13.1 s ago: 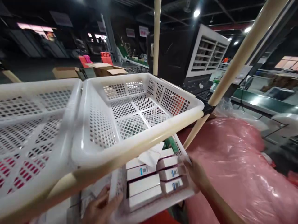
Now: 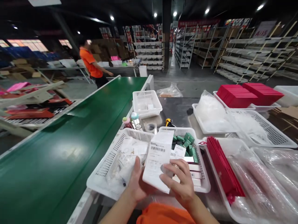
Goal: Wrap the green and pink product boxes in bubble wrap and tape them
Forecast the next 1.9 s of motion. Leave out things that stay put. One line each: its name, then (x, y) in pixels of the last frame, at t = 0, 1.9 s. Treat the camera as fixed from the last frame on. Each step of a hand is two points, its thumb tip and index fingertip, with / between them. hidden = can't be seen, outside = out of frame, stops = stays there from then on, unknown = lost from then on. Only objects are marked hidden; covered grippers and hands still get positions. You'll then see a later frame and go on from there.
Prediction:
long white label strip: (158, 159) (197, 182)
left hand: (141, 157)/(163, 162) (189, 170)/(184, 166)
right hand: (171, 178)/(161, 177) (195, 198)/(194, 193)

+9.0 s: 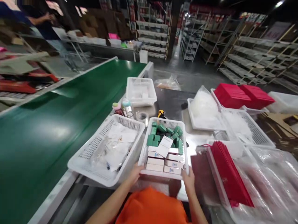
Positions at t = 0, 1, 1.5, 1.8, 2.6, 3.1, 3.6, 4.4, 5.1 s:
white order slip with barcode: (164, 146) (164, 146) (164, 146) (167, 145) (155, 147) (151, 154) (159, 160) (159, 174) (152, 165)
pink product box: (175, 157) (175, 158) (187, 159) (185, 156) (174, 161) (175, 159) (177, 157) stops
right hand: (183, 169)/(183, 166) (178, 159)/(175, 156) (193, 161)/(193, 157) (191, 161)/(190, 156) (176, 165)/(173, 160) (175, 164)/(173, 159) (163, 169)/(162, 171) (169, 163)/(169, 158) (170, 162)/(170, 159)

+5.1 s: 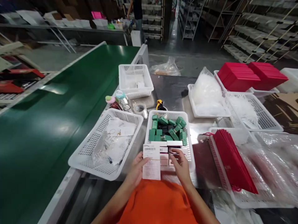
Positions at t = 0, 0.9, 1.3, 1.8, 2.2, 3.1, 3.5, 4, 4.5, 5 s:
white order slip with barcode: (151, 162) (142, 161) (145, 158) (143, 159) (146, 160) (150, 152) (149, 154) (145, 160) (146, 161) (147, 151)
pink product box: (175, 151) (177, 152) (176, 148) (172, 157) (172, 156) (168, 162) (165, 164) (167, 165) (167, 165) (169, 161)
left hand: (153, 158)/(152, 154) (141, 156)/(140, 152) (146, 153)/(145, 149) (144, 154)/(143, 150) (146, 154)/(143, 144) (156, 159)/(155, 151) (153, 158)/(153, 154) (143, 167)/(148, 153) (141, 170)/(149, 150) (143, 153)/(142, 165)
right hand: (171, 156)/(171, 152) (180, 144)/(177, 143) (182, 151)/(180, 150) (180, 158)/(176, 156) (177, 162)/(176, 149) (170, 172)/(166, 156) (165, 177)/(165, 158) (169, 176)/(169, 159) (169, 175)/(168, 159) (170, 172)/(170, 157)

